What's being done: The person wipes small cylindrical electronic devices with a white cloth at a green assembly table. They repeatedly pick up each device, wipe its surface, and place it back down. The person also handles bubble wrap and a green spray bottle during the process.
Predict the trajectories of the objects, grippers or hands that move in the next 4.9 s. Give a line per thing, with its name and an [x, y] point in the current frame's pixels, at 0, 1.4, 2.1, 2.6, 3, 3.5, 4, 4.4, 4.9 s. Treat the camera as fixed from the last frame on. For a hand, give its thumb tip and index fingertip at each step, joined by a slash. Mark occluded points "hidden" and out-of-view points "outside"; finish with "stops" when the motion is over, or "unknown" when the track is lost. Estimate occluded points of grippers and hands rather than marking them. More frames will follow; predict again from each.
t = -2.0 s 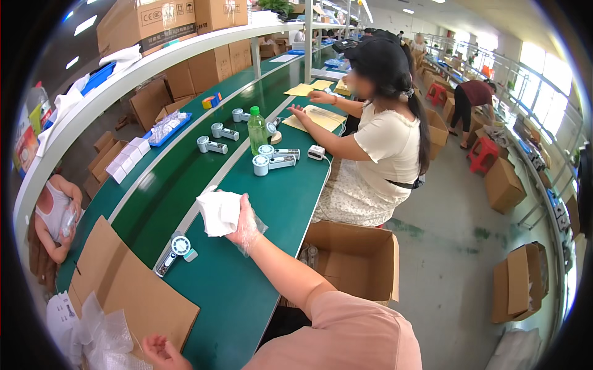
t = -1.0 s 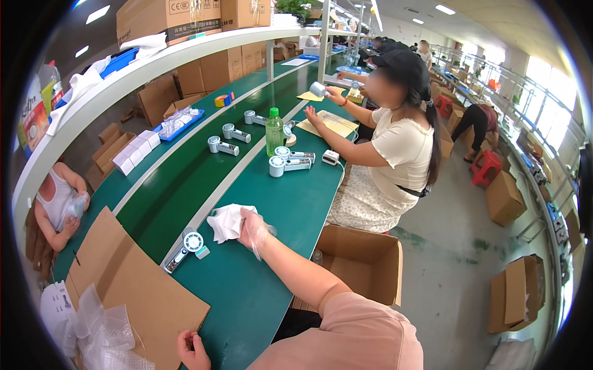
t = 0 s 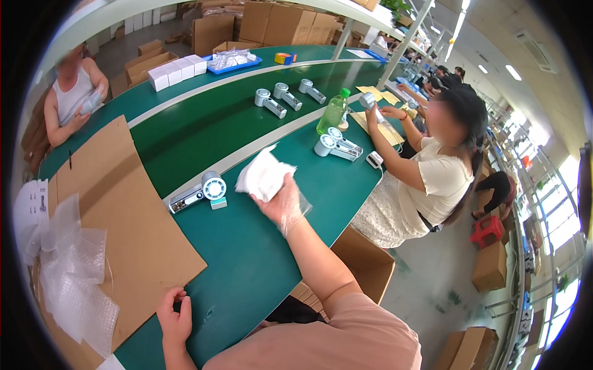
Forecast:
white wiping cloth: [264, 175] [267, 175] [261, 167] [267, 167] [268, 174] [256, 182] [276, 177] [268, 172] [265, 182]
left hand: [185, 299]/[182, 293] [205, 302]/[199, 294] stops
right hand: [289, 170]/[263, 165] [295, 166]/[274, 162] [281, 168]/[262, 153] [307, 163]/[271, 153] [291, 168]/[273, 156] [267, 171]/[264, 170] [287, 167]/[278, 164] [285, 163]/[277, 158] [281, 168]/[280, 161]

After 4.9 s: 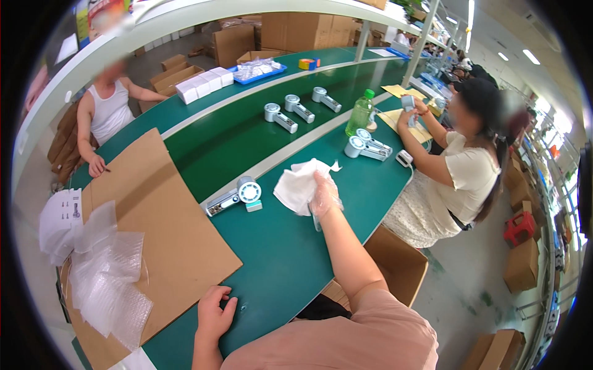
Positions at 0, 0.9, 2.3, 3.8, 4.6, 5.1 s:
white wiping cloth: [299, 186] [281, 137] [204, 279] [227, 241] [217, 258] [224, 248]
light blue handheld fan: [280, 117] [266, 114] [210, 305] [249, 265] [208, 236] [211, 221]
left hand: [234, 300]/[230, 293] [232, 299]/[228, 292] [199, 288]/[211, 283] [239, 290]/[240, 279] [244, 277]/[245, 274] [113, 278]/[96, 271]
right hand: [314, 171]/[312, 165] [283, 127]/[288, 127] [231, 284]/[212, 273] [208, 234]/[201, 241] [217, 264]/[210, 254] [220, 249]/[214, 237]

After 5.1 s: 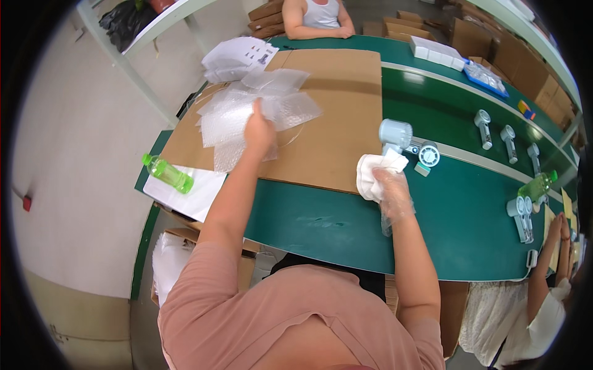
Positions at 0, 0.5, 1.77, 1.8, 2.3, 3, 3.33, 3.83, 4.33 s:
white wiping cloth: [376, 174] [381, 173] [365, 188] [364, 187] [369, 173] [376, 175] [355, 186] [419, 185] [468, 129]
light blue handheld fan: [393, 144] [394, 141] [348, 166] [347, 166] [363, 141] [371, 146] [361, 170] [345, 145] [339, 79]
light blue handheld fan: [484, 129] [484, 129] [484, 129] [484, 129] [484, 129] [484, 129] [484, 129] [484, 129] [469, 120]
clear bubble wrap pouch: [290, 109] [268, 75] [317, 131] [317, 131] [357, 95] [357, 123] [350, 165] [346, 136] [341, 80]
left hand: [264, 117]/[254, 101] [240, 60]/[242, 50] [335, 147]/[335, 151] [335, 147]/[334, 151] [351, 155]/[351, 149] [368, 143]/[368, 136] [353, 147]/[354, 153] [347, 88]/[348, 90] [338, 143]/[338, 142]
right hand: [374, 171]/[377, 160] [381, 168]/[385, 159] [363, 178]/[363, 180] [363, 178]/[364, 180] [376, 162]/[372, 167] [377, 170]/[369, 161] [366, 193]/[365, 176] [417, 186]/[425, 164] [469, 133]/[475, 134]

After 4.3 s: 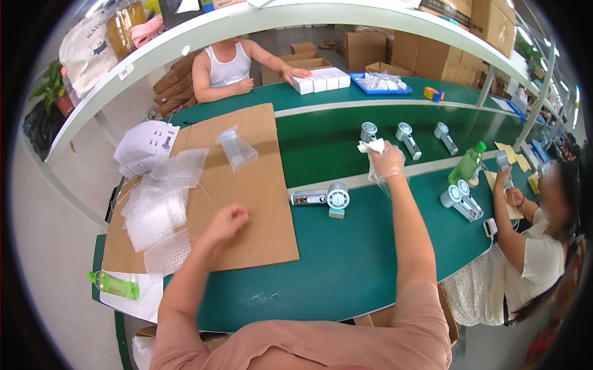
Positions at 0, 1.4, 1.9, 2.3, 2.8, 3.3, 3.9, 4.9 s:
white wiping cloth: [372, 147] [325, 215] [361, 212] [337, 222] [271, 257] [300, 229] [319, 227] [288, 258]
light blue handheld fan: [370, 139] [236, 231] [278, 262] [269, 261] [261, 272] [280, 237] [307, 227] [268, 226]
clear bubble wrap pouch: [168, 253] [168, 253] [168, 253] [168, 253] [168, 253] [168, 253] [168, 253] [225, 229]
left hand: [247, 215]/[247, 214] [248, 245]/[244, 231] [278, 283]/[275, 262] [271, 284]/[271, 262] [277, 283]/[275, 266] [293, 261]/[276, 238] [300, 283]/[295, 269] [252, 237]/[251, 237]
right hand: [374, 150]/[382, 148] [361, 198]/[323, 186] [368, 195]/[345, 182] [357, 198]/[336, 191] [279, 242]/[283, 223] [303, 223]/[287, 218] [307, 230]/[301, 222] [279, 251]/[280, 242]

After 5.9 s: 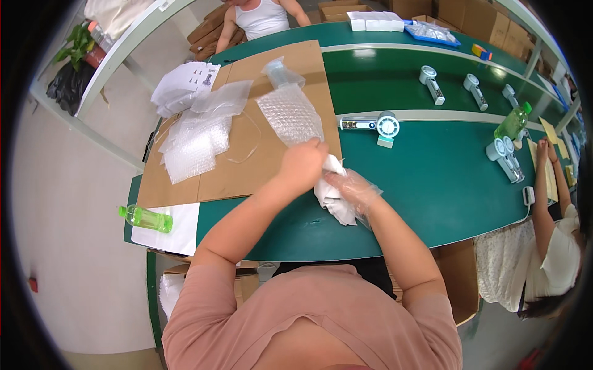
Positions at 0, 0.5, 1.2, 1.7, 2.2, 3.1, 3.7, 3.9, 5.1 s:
white wiping cloth: [335, 193] [327, 187] [335, 185] [323, 183] [310, 182] [418, 142] [445, 153] [441, 156] [354, 175]
light blue handheld fan: [320, 157] [310, 149] [325, 154] [309, 177] [289, 165] [284, 105] [284, 81] stops
light blue handheld fan: [432, 84] [432, 84] [432, 84] [432, 84] [432, 84] [432, 84] [432, 84] [430, 82] [394, 210]
clear bubble wrap pouch: [290, 115] [281, 96] [297, 143] [303, 167] [289, 173] [284, 106] [286, 83] stops
left hand: [316, 154]/[317, 151] [297, 143]/[298, 130] [313, 163]/[315, 156] [293, 154]/[293, 159] [280, 156]/[279, 160] [285, 120]/[286, 113] [397, 92]/[398, 78] [421, 109]/[420, 93] [326, 178]/[332, 158]
right hand: [325, 176]/[322, 177] [328, 170]/[318, 170] [329, 168]/[322, 175] [322, 189]/[316, 171] [319, 193]/[316, 185] [425, 131]/[422, 125] [467, 148]/[448, 130] [465, 147]/[443, 128] [361, 152]/[378, 129]

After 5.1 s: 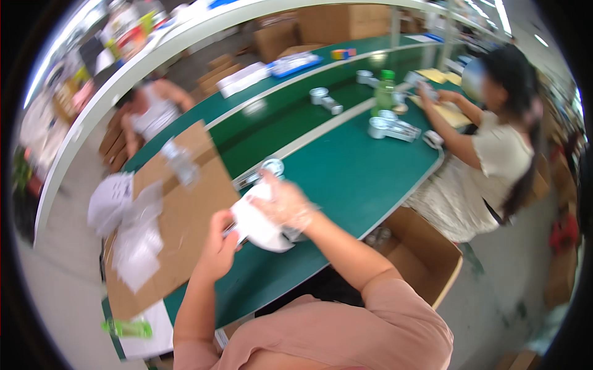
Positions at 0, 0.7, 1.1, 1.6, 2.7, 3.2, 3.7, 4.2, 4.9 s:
white wiping cloth: [259, 219] [272, 201] [252, 219] [250, 236] [249, 239] [254, 236] [252, 251] [248, 252] [244, 244]
light blue handheld fan: [246, 225] [252, 199] [236, 195] [223, 207] [227, 199] [221, 208] [208, 236] [213, 235] [211, 215]
clear bubble wrap pouch: hidden hidden [135, 241] [135, 233] [180, 222] [182, 234] [184, 226] [182, 225] [179, 184]
left hand: [235, 232]/[233, 215] [253, 227]/[247, 214] [262, 245]/[266, 240] [157, 212]/[158, 210] [213, 231]/[210, 227] [221, 240]/[219, 238] [216, 234]/[218, 232] [209, 226]/[209, 227] [213, 215]/[212, 206]
right hand: [254, 200]/[262, 174] [269, 176]/[250, 182] [246, 212]/[242, 207] [241, 234]/[240, 216] [242, 232]/[238, 215] [245, 226]/[247, 211] [237, 239]/[242, 233] [237, 241]/[240, 240] [241, 227]/[236, 231]

